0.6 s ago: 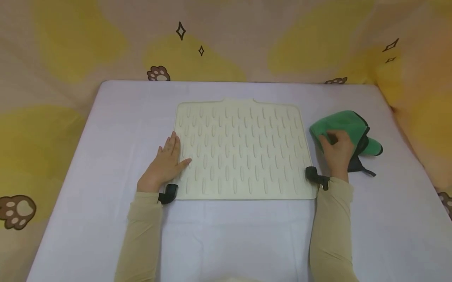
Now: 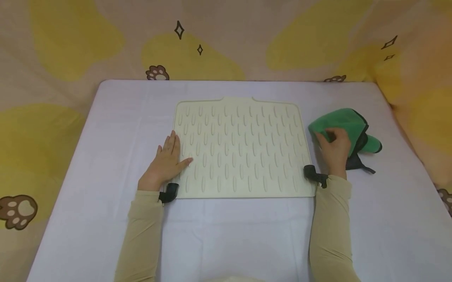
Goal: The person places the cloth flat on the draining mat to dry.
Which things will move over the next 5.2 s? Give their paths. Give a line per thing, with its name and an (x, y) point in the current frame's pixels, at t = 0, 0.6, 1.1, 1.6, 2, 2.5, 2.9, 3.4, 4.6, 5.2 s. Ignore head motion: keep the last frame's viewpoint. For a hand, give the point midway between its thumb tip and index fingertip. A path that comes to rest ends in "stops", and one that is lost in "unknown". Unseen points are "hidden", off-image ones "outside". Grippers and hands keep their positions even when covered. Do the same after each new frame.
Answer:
green cloth with black trim: (345, 135) (331, 134) (314, 138) (304, 138) (299, 139) (294, 140) (288, 141) (279, 143) (270, 146) (267, 146)
right hand: (321, 132) (321, 127) (314, 123) (302, 123) (296, 124) (290, 125) (286, 125) (276, 128) (268, 131) (267, 133)

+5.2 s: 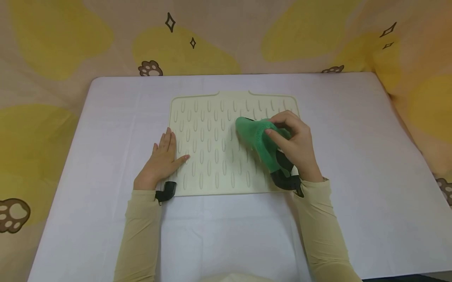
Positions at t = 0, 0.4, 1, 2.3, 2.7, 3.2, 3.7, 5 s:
green cloth with black trim: (265, 142) (256, 144) (247, 147) (234, 147) (230, 152) stops
right hand: (265, 128) (258, 132) (253, 135) (247, 122) (242, 138) (236, 149) (236, 149) (253, 129)

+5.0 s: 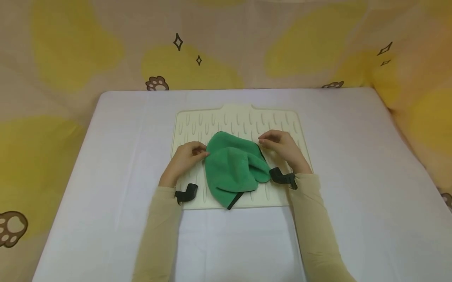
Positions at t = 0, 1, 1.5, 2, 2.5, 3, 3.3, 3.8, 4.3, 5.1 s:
green cloth with black trim: (235, 166) (234, 167) (234, 166) (236, 166) (234, 167) (238, 164) (238, 164) (238, 162) (241, 161) (240, 158)
right hand: (257, 141) (251, 146) (254, 145) (261, 141) (255, 144) (263, 137) (266, 137) (269, 136) (272, 133) (272, 133)

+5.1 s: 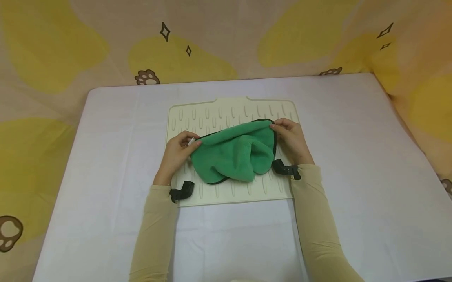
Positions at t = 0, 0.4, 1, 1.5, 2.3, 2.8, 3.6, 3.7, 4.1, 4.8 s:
left hand: (198, 140) (197, 141) (200, 144) (197, 143) (192, 141) (190, 146) (186, 143) stops
right hand: (268, 126) (265, 126) (273, 122) stops

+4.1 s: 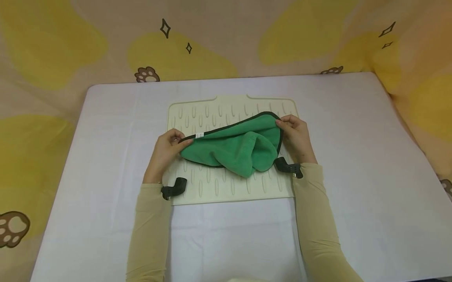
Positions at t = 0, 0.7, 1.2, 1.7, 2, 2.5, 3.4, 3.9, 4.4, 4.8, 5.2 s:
green cloth with black trim: (235, 146) (236, 144) (233, 145) (223, 153) (223, 152) (227, 142) (231, 136) stops
left hand: (186, 141) (185, 144) (176, 137) (165, 140) (171, 135) (181, 119) (185, 115) (180, 133) (189, 143) stops
right hand: (274, 122) (276, 121) (273, 123) (266, 131) (267, 130) (276, 122) (278, 114) (280, 126) (275, 137) stops

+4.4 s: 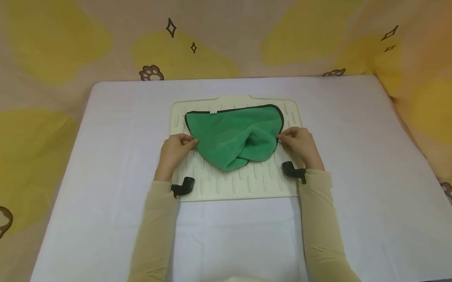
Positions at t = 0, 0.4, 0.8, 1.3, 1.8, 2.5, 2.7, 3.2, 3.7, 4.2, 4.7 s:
left hand: (192, 141) (195, 142) (193, 141) (190, 137) (195, 143) (187, 140) (182, 138) (180, 137) (184, 146) (190, 160) (186, 157)
right hand: (277, 137) (275, 138) (276, 139) (282, 135) (279, 144) (282, 137) (286, 133) (290, 131) (287, 141) (287, 154) (288, 152)

